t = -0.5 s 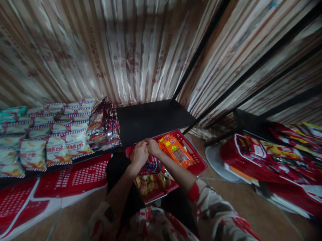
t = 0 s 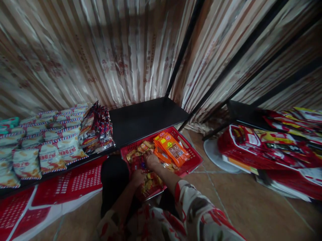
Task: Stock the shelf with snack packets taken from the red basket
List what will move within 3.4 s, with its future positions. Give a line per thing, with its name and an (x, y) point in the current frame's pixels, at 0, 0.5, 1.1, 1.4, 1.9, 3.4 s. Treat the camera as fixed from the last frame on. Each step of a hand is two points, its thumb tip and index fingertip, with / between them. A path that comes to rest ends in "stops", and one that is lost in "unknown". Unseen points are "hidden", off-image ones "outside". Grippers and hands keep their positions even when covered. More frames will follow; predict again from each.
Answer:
red and silver foil snack packet: (141, 165) (143, 165) (144, 166) (148, 161) (145, 160) (102, 120)
right hand: (147, 161)/(144, 157) (144, 166)/(143, 165) (148, 164)/(147, 166) (148, 151)/(146, 147) (147, 149)/(147, 147) (98, 118)/(105, 119)

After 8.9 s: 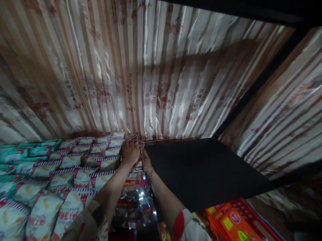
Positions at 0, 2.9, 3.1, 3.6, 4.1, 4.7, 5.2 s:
red and silver foil snack packet: (135, 147) (129, 149) (129, 150) (129, 151) stops
left hand: (138, 144)/(138, 143) (145, 185)/(142, 169) (143, 200)/(140, 180) (139, 202)/(139, 181) (136, 202)/(134, 181) (141, 202)/(134, 180) (141, 200)/(133, 178)
right hand: (140, 151)/(140, 146) (134, 147)/(135, 141) (136, 147)/(137, 138) (129, 151)/(129, 147) (123, 158)/(128, 149) (120, 158)/(127, 150) (118, 159)/(123, 151)

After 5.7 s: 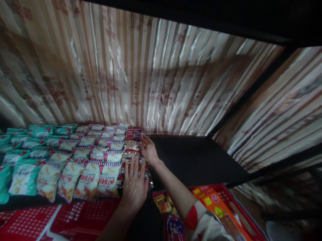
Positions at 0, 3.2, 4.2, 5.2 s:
red and silver foil snack packet: (175, 228) outside (138, 166) (134, 153)
left hand: (147, 178)/(145, 162) (183, 220)/(178, 218) unknown
right hand: (141, 142)/(140, 138) outside (147, 161)/(147, 165) (142, 152)/(142, 149)

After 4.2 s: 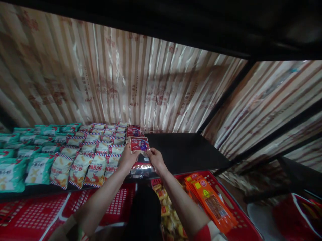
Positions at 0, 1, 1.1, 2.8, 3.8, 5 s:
red and silver foil snack packet: (140, 153) (136, 145) (136, 144) (135, 134) stops
right hand: (147, 150)/(147, 153) (142, 144)/(142, 142) (142, 144)/(141, 142) (126, 134)/(129, 131) unknown

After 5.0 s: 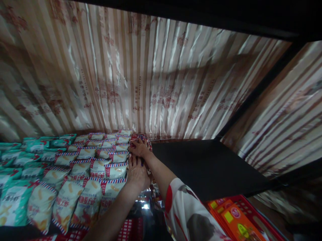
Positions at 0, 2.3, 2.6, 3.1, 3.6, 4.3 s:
red and silver foil snack packet: (139, 147) (141, 150) (142, 151) (140, 159) stops
left hand: (151, 172)/(145, 159) (151, 167)/(146, 156) (154, 172)/(149, 159) (167, 202)/(171, 189) outside/(172, 221) outside
right hand: (128, 149)/(132, 142) (160, 150)/(154, 150) (164, 152)/(158, 153) (172, 171)/(163, 167) (168, 182)/(160, 174) outside

